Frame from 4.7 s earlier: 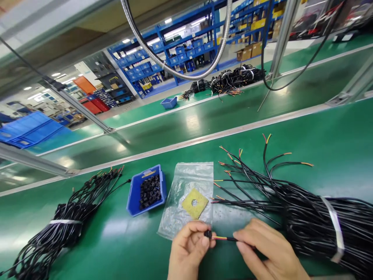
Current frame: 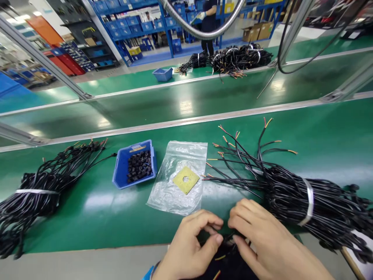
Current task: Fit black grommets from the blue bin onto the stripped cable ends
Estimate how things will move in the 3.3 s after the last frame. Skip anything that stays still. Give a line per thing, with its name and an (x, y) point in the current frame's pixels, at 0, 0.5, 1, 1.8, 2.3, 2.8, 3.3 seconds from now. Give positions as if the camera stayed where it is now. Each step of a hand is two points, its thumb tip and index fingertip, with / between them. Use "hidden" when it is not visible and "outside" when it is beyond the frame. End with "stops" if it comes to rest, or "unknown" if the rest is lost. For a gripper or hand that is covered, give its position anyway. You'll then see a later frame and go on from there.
black cable with stripped end: (232, 233) (226, 222) (224, 221) (223, 220) (224, 224) hidden hidden
left hand: (218, 238)/(223, 230) (213, 223)/(216, 221) (212, 221)/(215, 221) (209, 217)/(220, 221) (204, 214)/(217, 227) (247, 277)/outside unknown
right hand: (237, 232)/(230, 237) (229, 222)/(224, 226) (233, 229)/(222, 225) (226, 237)/(226, 245) (229, 225)/(223, 227) (240, 214)/(233, 198) (238, 193)/(234, 185)

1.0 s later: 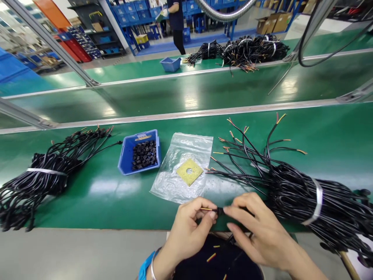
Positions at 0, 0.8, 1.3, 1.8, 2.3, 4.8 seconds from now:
black cable with stripped end: hidden hidden hidden (230, 177) (229, 182) (213, 214)
left hand: (213, 213)/(217, 213) (212, 208)/(222, 213) (208, 204)/(219, 218) (245, 267)/(251, 271) unknown
right hand: (235, 221)/(224, 216) (227, 229)/(226, 236) (232, 217)/(225, 219) (244, 207)/(238, 192) (242, 188)/(238, 180) (219, 211)/(212, 209)

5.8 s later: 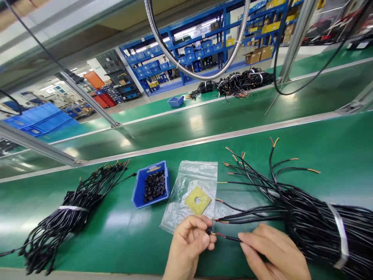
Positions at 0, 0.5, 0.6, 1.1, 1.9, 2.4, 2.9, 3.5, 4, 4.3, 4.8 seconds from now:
black grommet: (209, 230) (207, 232) (207, 232) (210, 232) (231, 252) (229, 247) (233, 252) (233, 250) (234, 250) (235, 248) hidden
black cable with stripped end: (233, 238) (230, 238) (230, 238) (231, 241) (235, 251) (236, 245) (236, 250) (236, 249) (238, 250) (240, 250) hidden
left hand: (209, 234)/(203, 230) (208, 233)/(202, 230) (208, 233)/(202, 230) (209, 236)/(206, 233) (234, 257)/(231, 256) (230, 253)/(228, 249) (235, 255)/(235, 258) (236, 254)/(233, 257) (240, 254)/(238, 260) (238, 259)/(229, 235) outside
right hand: (248, 240)/(241, 240) (247, 241)/(238, 241) (246, 241)/(237, 240) (245, 242)/(237, 244) (244, 247)/(242, 263) (242, 244)/(237, 250) (242, 245)/(243, 264) (243, 247)/(246, 264) (243, 247)/(247, 264) (243, 248)/(240, 256) (242, 226)/(235, 223)

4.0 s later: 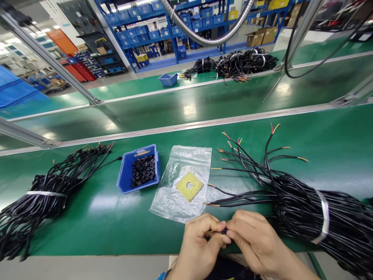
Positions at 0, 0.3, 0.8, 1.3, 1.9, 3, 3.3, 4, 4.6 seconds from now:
black grommet: hidden hidden hidden hidden hidden (180, 202) (194, 194) (204, 204) (214, 218)
black cable with stripped end: (226, 205) (226, 205) (225, 205) (225, 203) (219, 210) (227, 228) (226, 226) (232, 224) (232, 219)
left hand: (230, 234)/(228, 240) (227, 239)/(221, 218) outside/(252, 278) outside/(244, 273) (143, 173)/(149, 171) (177, 206)/(179, 196) (194, 196)/(195, 185) (202, 203)/(204, 197) (217, 222)/(211, 214)
right hand: (233, 228)/(235, 243) (233, 230)/(230, 237) (234, 210)/(226, 207) (234, 200)/(229, 201) (226, 210)/(226, 215) (236, 226)/(227, 229) (236, 225)/(227, 229) (241, 224)/(234, 225) (240, 220)/(235, 223)

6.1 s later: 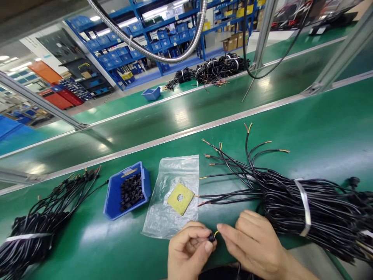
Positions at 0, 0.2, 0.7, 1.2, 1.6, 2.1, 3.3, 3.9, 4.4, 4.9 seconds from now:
black grommet: (212, 238) (213, 238) (217, 239) (218, 239) (219, 237) (220, 236) (215, 235) (214, 237) (215, 239) (217, 237)
left hand: (213, 242)/(208, 236) (215, 243)/(210, 237) (216, 245)/(213, 238) (218, 244)/(216, 238) (219, 241)/(217, 236) (221, 241)/(219, 237) (217, 242)/(210, 236) (215, 241)/(213, 237) (214, 243)/(218, 237) (217, 244)/(219, 235)
right hand: (228, 233)/(219, 229) (226, 236)/(220, 235) (226, 237)/(222, 236) (227, 234)/(231, 247) (229, 236)/(226, 242) (227, 232)/(233, 247) (225, 232)/(225, 245) (233, 242)/(229, 243) (230, 235)/(227, 244) (227, 235)/(225, 243)

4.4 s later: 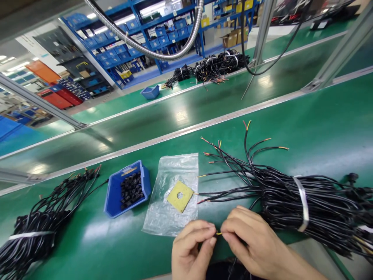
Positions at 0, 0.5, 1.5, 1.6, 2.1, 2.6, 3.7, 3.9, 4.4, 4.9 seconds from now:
black grommet: (214, 235) (216, 233) (215, 234) (217, 235) (218, 233) (222, 233) (224, 235) (226, 235) (224, 235) hidden
left hand: (213, 239)/(217, 233) (216, 240)/(218, 232) (216, 239)/(219, 229) (216, 240)/(219, 231) (220, 236)/(222, 231) (222, 239)/(226, 237) (223, 237)/(224, 241) (224, 235)/(227, 245) (221, 240)/(213, 218) (226, 248)/(228, 229)
right hand: (228, 231)/(226, 240) (226, 232)/(224, 239) (230, 232)/(227, 239) (230, 232)/(228, 242) (228, 232)/(225, 237) (229, 230)/(228, 242) (234, 231)/(232, 243) (235, 231)/(234, 246) (233, 230)/(229, 238) (242, 240)/(238, 252)

